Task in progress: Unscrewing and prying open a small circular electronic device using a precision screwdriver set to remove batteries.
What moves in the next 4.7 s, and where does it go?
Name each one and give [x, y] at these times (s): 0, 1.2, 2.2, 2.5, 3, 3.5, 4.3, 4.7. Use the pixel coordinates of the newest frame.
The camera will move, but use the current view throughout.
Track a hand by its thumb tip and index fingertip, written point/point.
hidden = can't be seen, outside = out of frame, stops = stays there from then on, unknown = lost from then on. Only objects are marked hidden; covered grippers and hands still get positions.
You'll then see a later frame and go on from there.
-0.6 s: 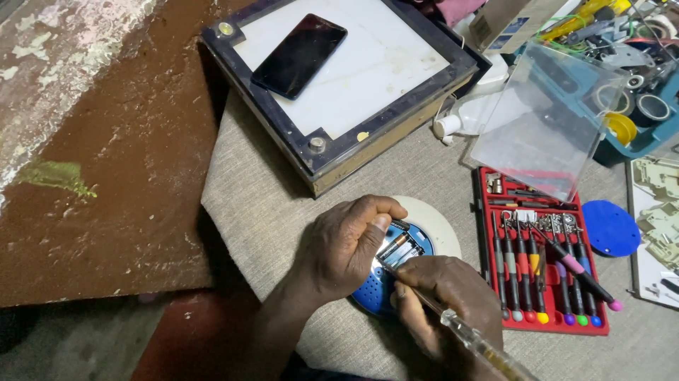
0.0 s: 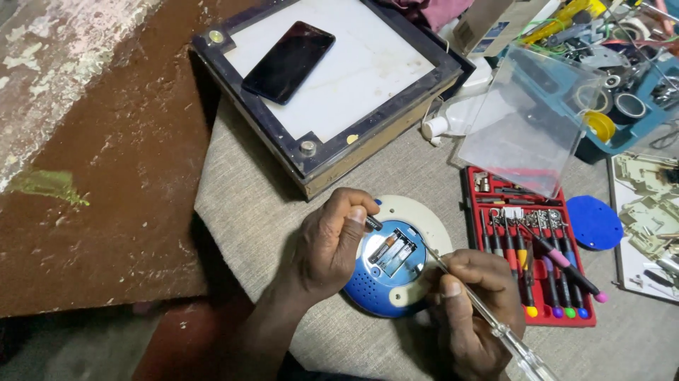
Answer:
round blue and white device: [397, 255] [417, 273] [417, 273] [408, 256] [409, 258] [416, 257] [425, 265] [414, 266]
clear-handled tester screwdriver: [501, 332] [542, 358] outside outside [556, 376] [518, 364] [525, 371] [519, 360]
black and copper batteries: [373, 223] [499, 231] [590, 191] stops
left hand: [358, 213]/[372, 210] [496, 241]/[487, 226] [527, 212]/[538, 194] [394, 309]/[374, 215] [392, 333]/[391, 226] [410, 327]/[381, 213] [410, 336]/[406, 234] [401, 340]/[384, 220]
right hand: [455, 282]/[458, 273] [523, 358]/[512, 341] [551, 345]/[525, 325] [522, 344]/[502, 321] [501, 322]/[490, 301] [472, 319]/[467, 294] [479, 317]/[474, 300] [479, 314]/[471, 292]

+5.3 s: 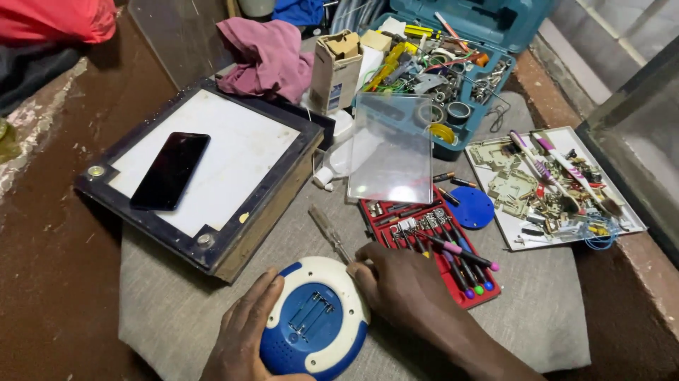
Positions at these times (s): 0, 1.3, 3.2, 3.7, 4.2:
round blue and white device: [312, 317] [319, 313] [310, 302] [308, 304] [300, 304]
pink and black precision screwdriver: [456, 250] [455, 249] [419, 259] stops
left hand: [318, 379]/[280, 277] [327, 378]/[271, 294] [264, 322]/[257, 272] [260, 321]/[250, 273] [250, 313]/[240, 272]
right hand: [358, 264]/[362, 263] [480, 275]/[481, 261] unknown

